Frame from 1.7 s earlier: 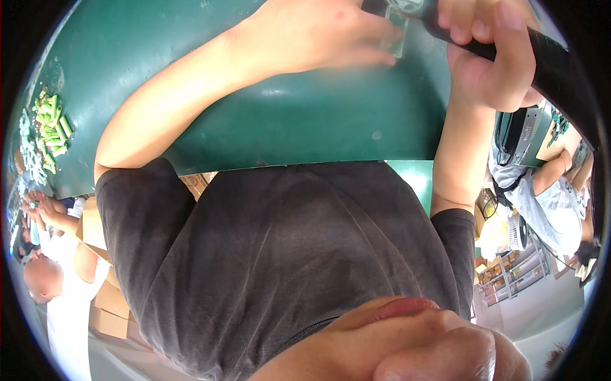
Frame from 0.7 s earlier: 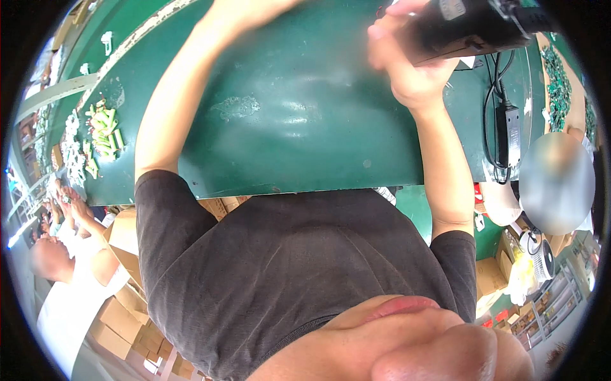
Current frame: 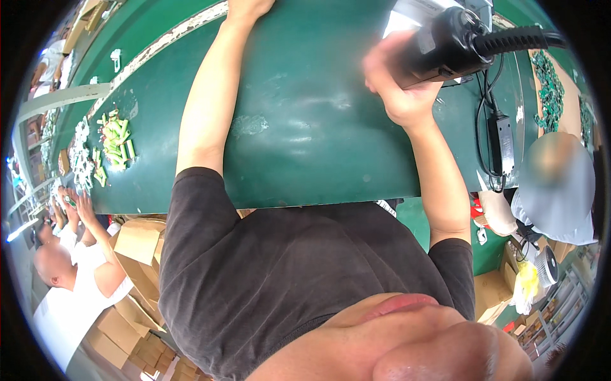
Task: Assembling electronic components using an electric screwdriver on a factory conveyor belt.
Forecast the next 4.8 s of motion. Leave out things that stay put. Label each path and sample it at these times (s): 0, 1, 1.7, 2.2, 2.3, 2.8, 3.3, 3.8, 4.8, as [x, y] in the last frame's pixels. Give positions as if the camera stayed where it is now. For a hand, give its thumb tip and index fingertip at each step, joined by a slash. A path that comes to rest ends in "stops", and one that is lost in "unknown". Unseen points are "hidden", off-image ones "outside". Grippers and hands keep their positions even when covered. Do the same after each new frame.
black electric screwdriver: [441, 50] [432, 54] [439, 57] [436, 66] [439, 67] [488, 71] [477, 56] [440, 74] [410, 73]
left hand: outside outside outside outside outside outside [350, 102]/[354, 88] [347, 120]/[353, 96] [341, 121]/[339, 102]
right hand: [366, 62]/[381, 46] [361, 66]/[376, 54] [364, 67]/[381, 49] [357, 70]/[370, 60] [357, 72]/[370, 64] [437, 56]/[457, 33] [481, 18]/outside [427, 63]/[438, 24] [376, 67]/[404, 14]

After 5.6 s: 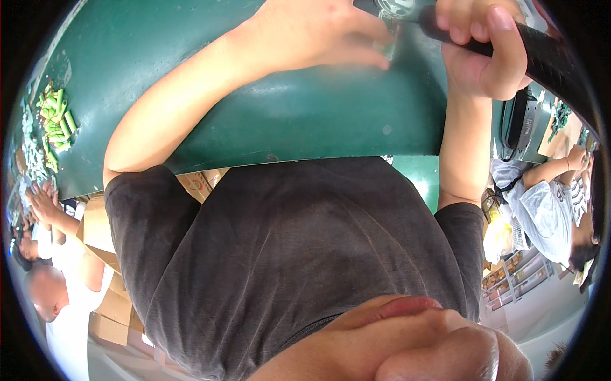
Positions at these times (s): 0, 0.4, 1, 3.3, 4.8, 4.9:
black electric screwdriver: [535, 53] [538, 59] [548, 65] hidden [536, 32] [535, 31]
clear plastic housing with green circuit board: [392, 19] [393, 23] [406, 24] hidden hidden hidden
left hand: [374, 59]/[372, 32] [375, 60]/[374, 33] [379, 62]/[381, 37] [393, 32]/[414, 12] [391, 44]/[403, 29] [391, 45]/[402, 30]

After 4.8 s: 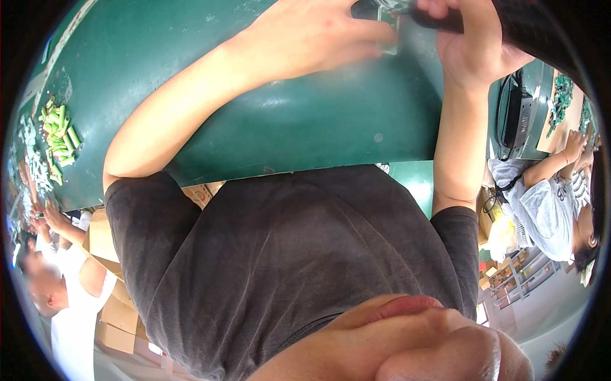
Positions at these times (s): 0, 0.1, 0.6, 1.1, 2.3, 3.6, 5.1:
black electric screwdriver: [516, 21] [515, 21] [500, 24] [526, 46] [514, 9] [515, 12] [515, 14]
clear plastic housing with green circuit board: [390, 19] [390, 18] [385, 21] [425, 10] hidden hidden hidden
left hand: [373, 52]/[384, 35] [373, 52]/[383, 36] [366, 51]/[377, 37] [363, 38]/[383, 22] unknown

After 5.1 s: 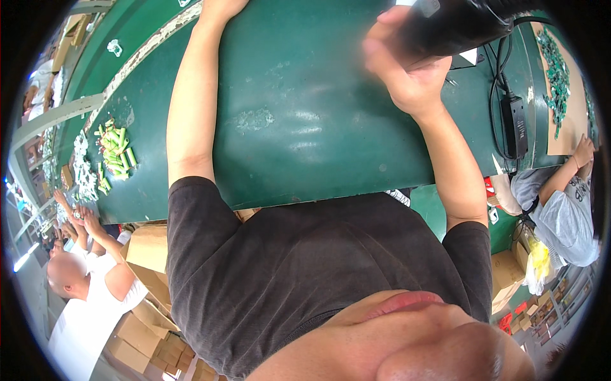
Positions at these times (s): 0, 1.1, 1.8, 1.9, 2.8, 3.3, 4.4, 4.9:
black electric screwdriver: [444, 26] [459, 30] [539, 51] [533, 54] [461, 53] [461, 59] [433, 47] [482, 62]
clear plastic housing with green circuit board: hidden hidden [321, 60] [310, 74] [337, 71] [339, 74] [333, 72] [314, 60]
left hand: outside outside [365, 95]/[372, 87] [357, 83]/[358, 65] [363, 97]/[366, 81] [366, 102]/[368, 89] [359, 95]/[361, 84] [346, 63]/[350, 44]
right hand: [360, 49]/[370, 41] [370, 47]/[390, 15] [542, 33]/[519, 29] [523, 26]/[501, 29] [421, 37]/outside [423, 44]/outside [374, 36]/outside [395, 36]/[433, 8]

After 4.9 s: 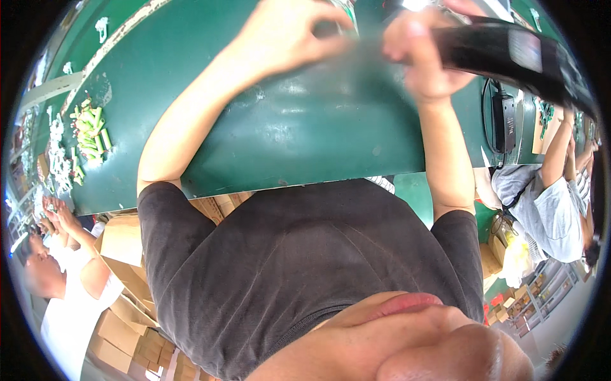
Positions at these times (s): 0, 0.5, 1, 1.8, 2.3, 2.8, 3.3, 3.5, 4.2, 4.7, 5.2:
black electric screwdriver: [492, 52] [441, 19] [444, 14] [449, 14] [446, 7] [445, 8] [461, 18] [458, 21] [511, 39] [515, 46] [476, 40]
clear plastic housing with green circuit board: [346, 13] hidden hidden hidden outside stops
left hand: [347, 41]/[353, 21] outside outside outside outside outside outside outside outside [363, 61]/[366, 48] [358, 71]/[362, 55]
right hand: [408, 16]/outside [359, 36]/[376, 13] [365, 28]/[378, 12] [369, 23]/[386, 1] [368, 21]/outside [371, 17]/[383, 4] [370, 24]/outside [369, 26]/outside [467, 22]/outside unknown

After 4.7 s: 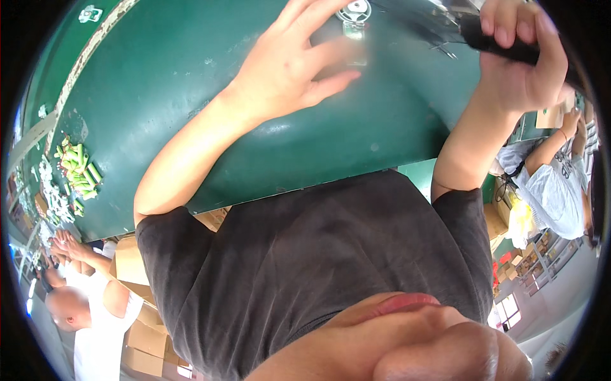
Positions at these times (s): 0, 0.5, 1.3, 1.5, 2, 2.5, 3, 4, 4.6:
black electric screwdriver: [544, 59] [500, 47] [476, 43] [503, 46] [502, 38] [585, 117] hidden [585, 136] [550, 50]
left hand: [354, 55]/[356, 41] [348, 64]/[351, 45] [341, 72]/[345, 49] [340, 69]/[344, 46] unknown

